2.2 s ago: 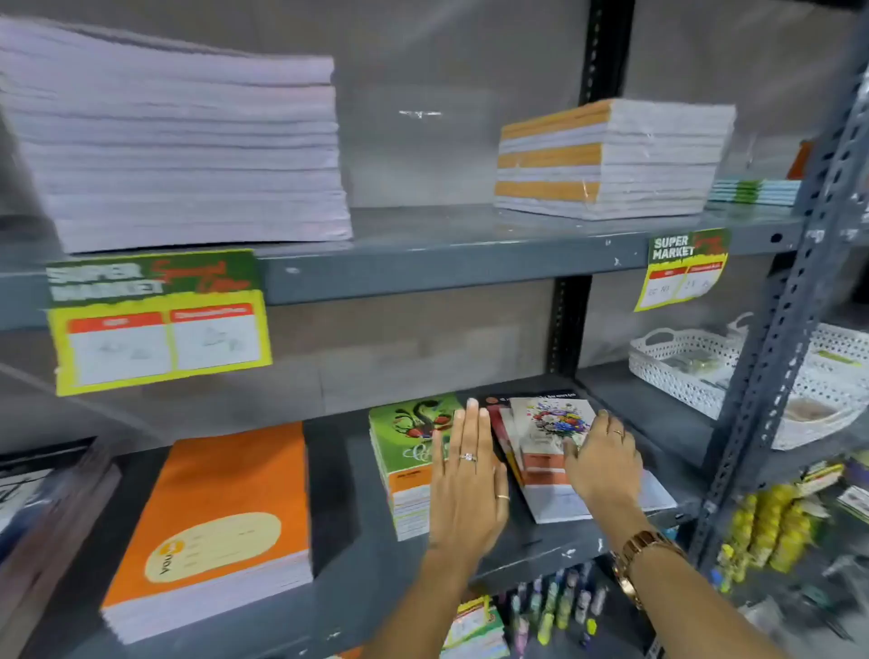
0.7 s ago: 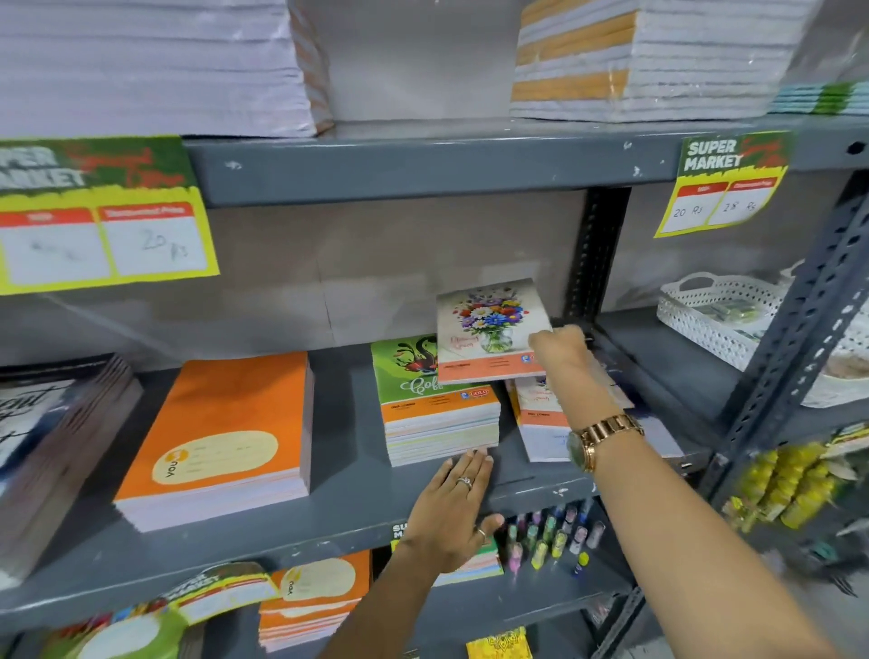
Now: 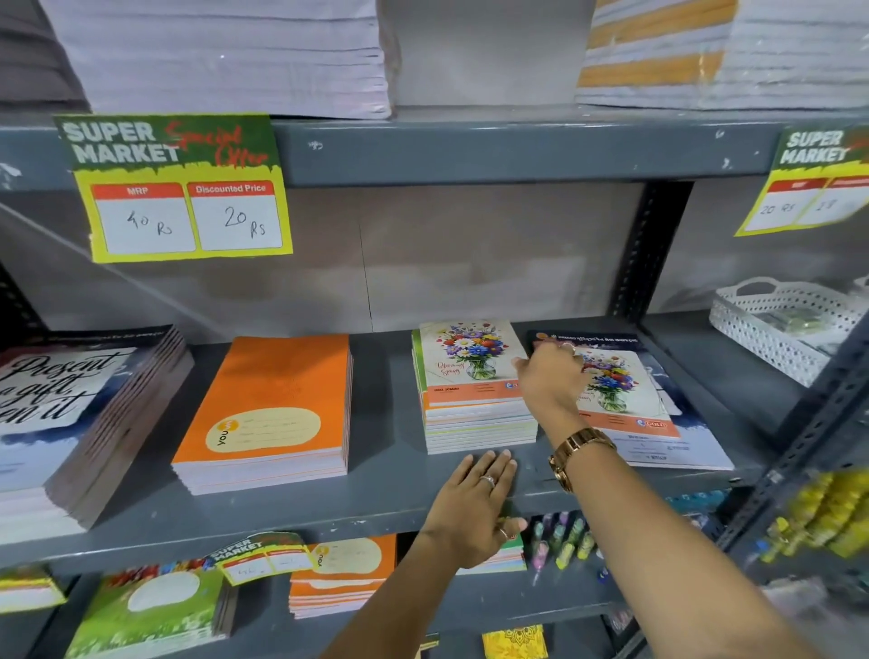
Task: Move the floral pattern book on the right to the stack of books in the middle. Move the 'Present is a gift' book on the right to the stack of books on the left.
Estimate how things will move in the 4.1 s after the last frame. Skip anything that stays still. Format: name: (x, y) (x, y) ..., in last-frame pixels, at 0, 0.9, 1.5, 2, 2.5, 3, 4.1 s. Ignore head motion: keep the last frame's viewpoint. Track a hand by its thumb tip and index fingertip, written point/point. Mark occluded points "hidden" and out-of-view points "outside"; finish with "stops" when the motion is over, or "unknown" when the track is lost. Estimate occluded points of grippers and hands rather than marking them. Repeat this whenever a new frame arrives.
floral cover notebook: (616, 391) (613, 379) (546, 311) (472, 352) stops
'Present is a gift' notebook: (672, 414) (672, 414) (672, 414) (672, 414) (672, 414) (653, 390) (400, 326)
left hand: (529, 520)/(517, 452) (572, 492)/(542, 479) (513, 509)/(499, 444) (488, 511)/(475, 446) (543, 492)/(521, 441) (595, 445)/(570, 422) (342, 395)/(324, 346)
right hand: (519, 356)/(548, 350) (609, 411)/(675, 403) (602, 307)/(624, 308) (518, 358)/(531, 363) (586, 357)/(609, 372) (648, 417)/(697, 424) (459, 332)/(505, 337)

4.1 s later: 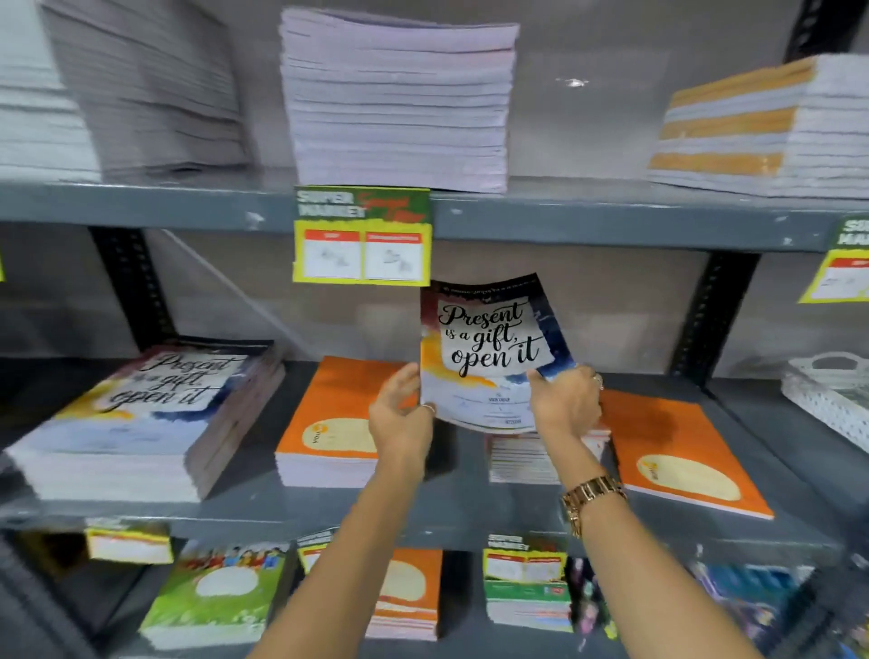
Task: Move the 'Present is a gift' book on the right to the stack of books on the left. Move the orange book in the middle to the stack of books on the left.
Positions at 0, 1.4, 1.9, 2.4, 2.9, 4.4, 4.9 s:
'Present is a gift' notebook: (493, 353) (159, 391) stops
orange notebook: (676, 451) (676, 451) (676, 451) (676, 451) (676, 451) (638, 368) (479, 339)
left hand: (431, 409)/(420, 366) (25, 446)/(47, 410) (189, 428)/(201, 397) (437, 405)/(443, 390) (632, 443)/(639, 433) (598, 399)/(615, 389) (407, 366)/(418, 364)
right hand: (532, 369)/(574, 378) (171, 426)/(210, 422) (296, 400)/(304, 409) (548, 401)/(554, 399) (717, 464)/(744, 463) (661, 448)/(662, 448) (521, 388)/(531, 385)

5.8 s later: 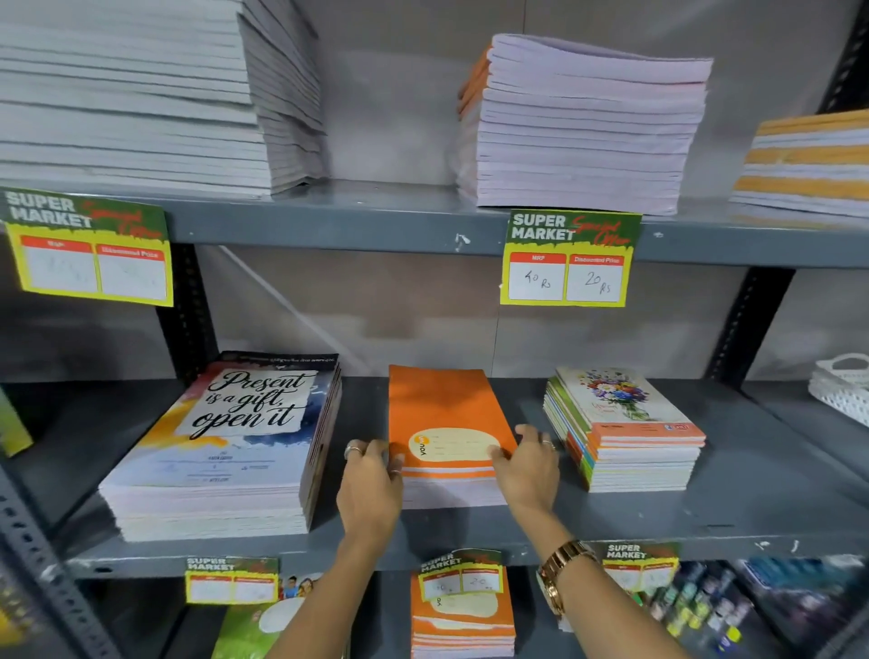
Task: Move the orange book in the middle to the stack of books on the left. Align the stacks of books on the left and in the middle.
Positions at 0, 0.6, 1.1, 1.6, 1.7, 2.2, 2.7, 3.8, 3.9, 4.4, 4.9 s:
left hand: (396, 453)/(388, 446) (416, 470)/(415, 436) (415, 478)/(413, 447) (415, 478)/(412, 445) (416, 477)/(413, 443) (372, 472)/(343, 404) (254, 506)/(224, 426) (218, 481)/(208, 449) (220, 479)/(208, 448) (307, 485)/(273, 429) (523, 435)/(493, 397)
right hand: (493, 444)/(518, 426) (493, 470)/(492, 432) (497, 495)/(497, 466) (498, 473)/(495, 444) (497, 471)/(493, 441) (426, 462)/(428, 429) (292, 473)/(296, 418) (269, 482)/(269, 439) (270, 483)/(270, 438) (360, 473)/(363, 410) (583, 441)/(591, 410)

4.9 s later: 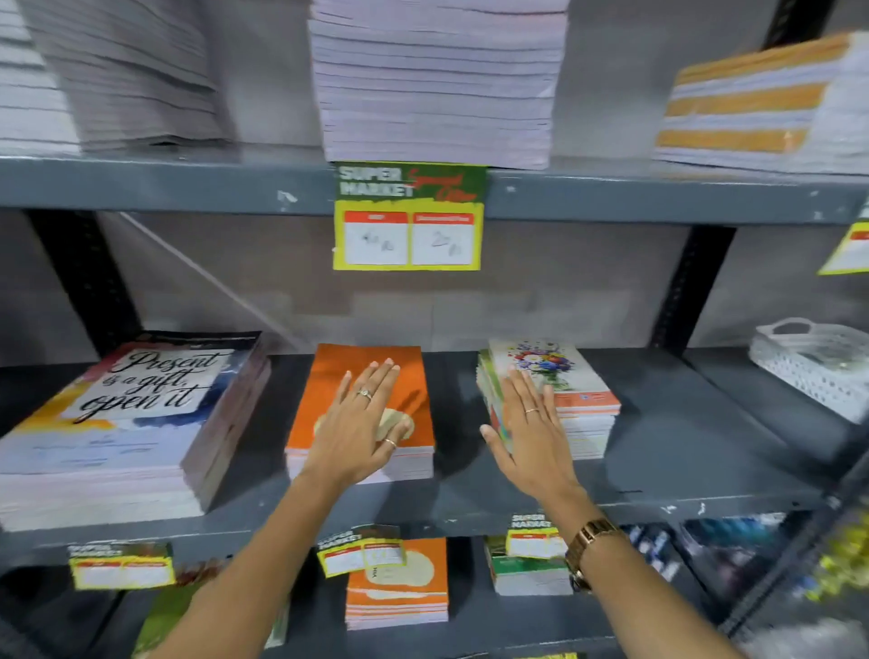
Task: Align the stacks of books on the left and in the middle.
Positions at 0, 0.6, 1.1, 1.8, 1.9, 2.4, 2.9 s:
stack of small colorful notebooks: (563, 419) (563, 419) (546, 419) stops
left hand: (412, 410)/(395, 371) (543, 411)/(506, 370) (546, 427)/(517, 384) (540, 435)/(516, 387) (539, 436)/(515, 386) (540, 435)/(515, 388) (543, 415)/(528, 383)
right hand: (482, 414)/(502, 382) (591, 404)/(615, 379) (593, 395)/(583, 400) (599, 395)/(585, 394) (599, 395)/(584, 396) (598, 402)/(589, 397) (592, 414)/(586, 387)

